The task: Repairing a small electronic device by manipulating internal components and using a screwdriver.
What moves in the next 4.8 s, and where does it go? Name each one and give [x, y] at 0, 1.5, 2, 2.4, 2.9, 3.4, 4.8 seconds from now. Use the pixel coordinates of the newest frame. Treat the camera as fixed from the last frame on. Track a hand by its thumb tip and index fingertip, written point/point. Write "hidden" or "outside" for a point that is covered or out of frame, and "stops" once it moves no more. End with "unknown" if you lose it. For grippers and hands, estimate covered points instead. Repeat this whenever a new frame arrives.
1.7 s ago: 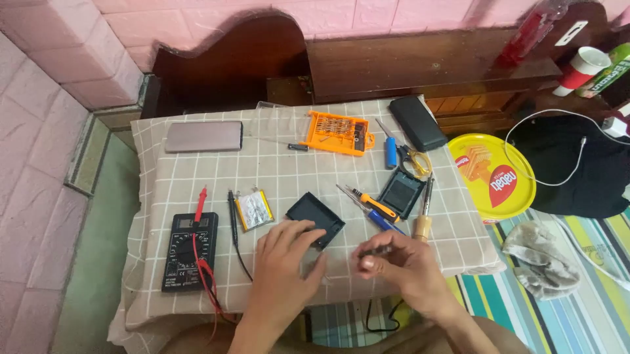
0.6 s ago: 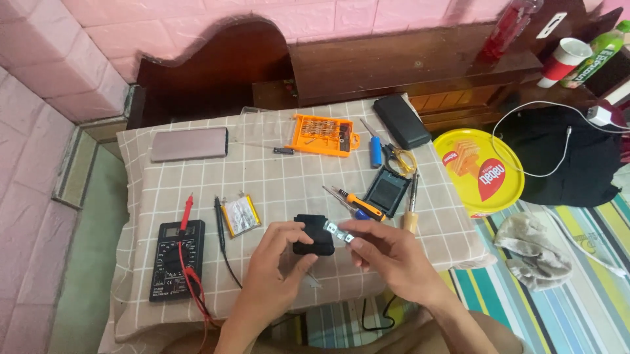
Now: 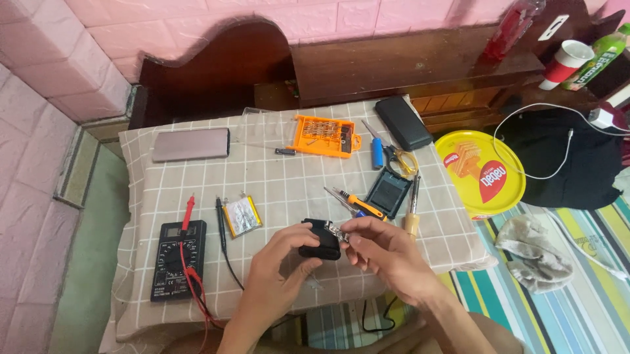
black plastic device case shell: [321, 240] [327, 224] [326, 223] [326, 224] [326, 225] [323, 224] [313, 216]
small circuit board: [337, 231] [322, 245] [321, 247] [320, 247] [322, 246] [320, 245] [330, 234]
left hand: [318, 260]/[318, 246] [318, 257]/[318, 231] [318, 255]/[318, 241] [313, 254]/[317, 239] [313, 254]/[316, 237] [308, 242]/[311, 239] [316, 240]/[298, 234]
right hand: [352, 240]/[341, 231] [336, 245]/[328, 242] [330, 244]/[323, 242] [331, 242]/[324, 240] [335, 241]/[329, 237] [334, 239]/[333, 235] [330, 237]/[333, 229]

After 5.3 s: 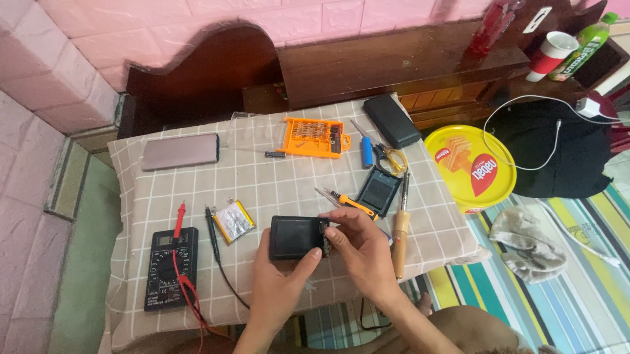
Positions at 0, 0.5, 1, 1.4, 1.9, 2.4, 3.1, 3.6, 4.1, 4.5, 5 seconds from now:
black plastic device case shell: [297, 238] [290, 242] [309, 256] [311, 258] [314, 260] [315, 261] [308, 262] [306, 257] [313, 254] [312, 256] [310, 259]
small circuit board: [325, 238] [312, 226] [311, 233] [312, 238] [309, 236] [310, 239] [303, 239] [305, 245] hidden hidden hidden
left hand: [317, 249]/[298, 229] [298, 243]/[279, 231] [306, 240]/[299, 223] [306, 243]/[299, 223] [309, 244]/[302, 226] [306, 243]/[304, 228] [300, 242]/[297, 229] [296, 247]/[297, 233] [297, 257]/[306, 242] [292, 259]/[306, 244] [303, 264]/[307, 248]
right hand: [330, 229]/[329, 216] [323, 241]/[316, 222] [330, 241]/[325, 225] [331, 239]/[325, 230] [328, 241]/[324, 237] [329, 241]/[323, 238] [326, 244]/[320, 241] [322, 248]/[328, 221] [333, 256]/[327, 239] [326, 260]/[319, 244] [320, 270]/[313, 242]

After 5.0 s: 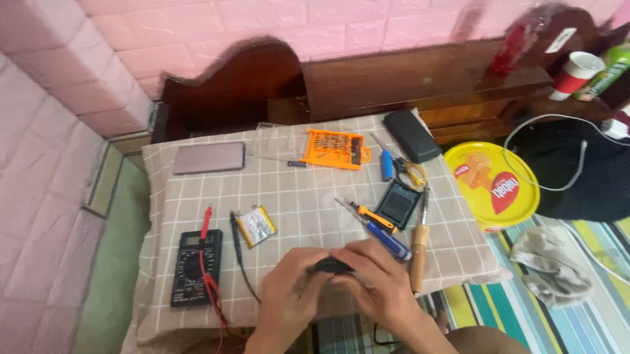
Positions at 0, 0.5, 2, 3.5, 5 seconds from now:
black plastic device case shell: [332, 265] [326, 262] [315, 245] stops
small circuit board: hidden [334, 240] [327, 234] stops
silver pouch battery with yellow edges: [256, 225] [256, 225] [308, 236] [308, 245] [310, 245]
left hand: [325, 271]/[329, 255] [313, 251]/[300, 229] [308, 257]/[302, 222] [313, 266]/[312, 234] [311, 253]/[312, 222]
right hand: [341, 278]/[335, 250] [334, 247]/[336, 236] [337, 261]/[334, 258] [342, 255]/[336, 237] [336, 255]/[333, 236]

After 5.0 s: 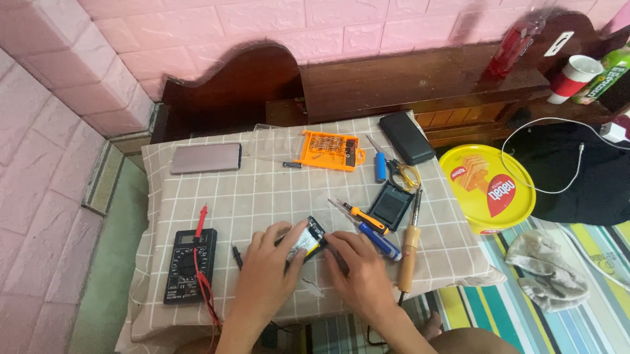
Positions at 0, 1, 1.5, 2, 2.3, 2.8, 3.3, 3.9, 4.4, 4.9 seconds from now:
black plastic device case shell: [306, 242] [307, 255] [308, 254] [308, 255] [309, 256] [313, 259] [315, 262] [315, 257] stops
small circuit board: [316, 229] [313, 234] [314, 234] [314, 236] [314, 235] [319, 236] [321, 237] [322, 239] [326, 240] [334, 246]
silver pouch battery with yellow edges: [302, 243] [303, 254] [304, 253] [304, 255] [305, 253] [304, 255] [307, 257] [313, 258] stops
left hand: [303, 251]/[305, 221] [315, 255]/[306, 230] [315, 255]/[306, 232] [316, 255]/[307, 232] [316, 255]/[306, 231] [314, 258]/[308, 232] [320, 255]/[309, 237] [320, 257]/[307, 228] [324, 273]/[310, 234] [334, 268]/[315, 231]
right hand: [327, 253]/[325, 235] [325, 241]/[327, 237] [326, 237]/[328, 237] [325, 236]/[326, 234] [327, 237]/[326, 235] [311, 234]/[314, 230] [312, 233]/[313, 235] [381, 243]/[383, 229] [378, 224]/[382, 213] [379, 220]/[385, 217]

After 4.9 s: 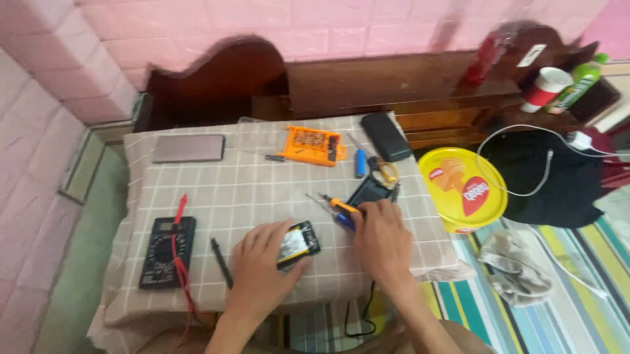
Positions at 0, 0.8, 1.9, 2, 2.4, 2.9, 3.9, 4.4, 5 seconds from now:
orange and black screwdriver: [344, 206] [347, 220] [334, 224] [334, 225] [333, 230] [326, 218] [320, 231] [317, 253] [317, 254]
left hand: [309, 258]/[293, 222] [309, 255]/[301, 227] [301, 247]/[299, 225] [301, 247]/[299, 225] [301, 248]/[299, 226] [300, 249]/[298, 225] [293, 234]/[300, 226] stops
right hand: [354, 213]/[361, 211] [369, 208]/[355, 212] [329, 232]/[341, 220] [331, 231]/[341, 221] [324, 240]/[337, 227] [320, 224]/[333, 216] [311, 237]/[327, 225] [306, 253]/[323, 251] [306, 253]/[321, 252]

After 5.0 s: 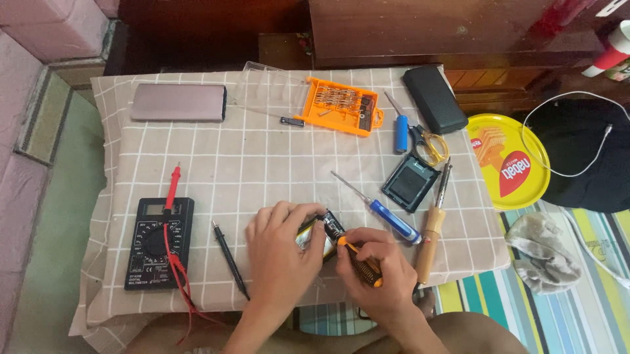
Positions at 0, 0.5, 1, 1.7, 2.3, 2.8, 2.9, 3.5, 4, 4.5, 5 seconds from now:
right hand: [337, 251]/[359, 254] [336, 251]/[356, 257] [333, 252]/[355, 261] [331, 259]/[351, 266] [337, 254]/[354, 266] [337, 253]/[353, 265] [337, 253]/[353, 267] [343, 252]/[359, 266] [341, 252]/[357, 266] [339, 248]/[353, 263] [338, 252]/[351, 266]

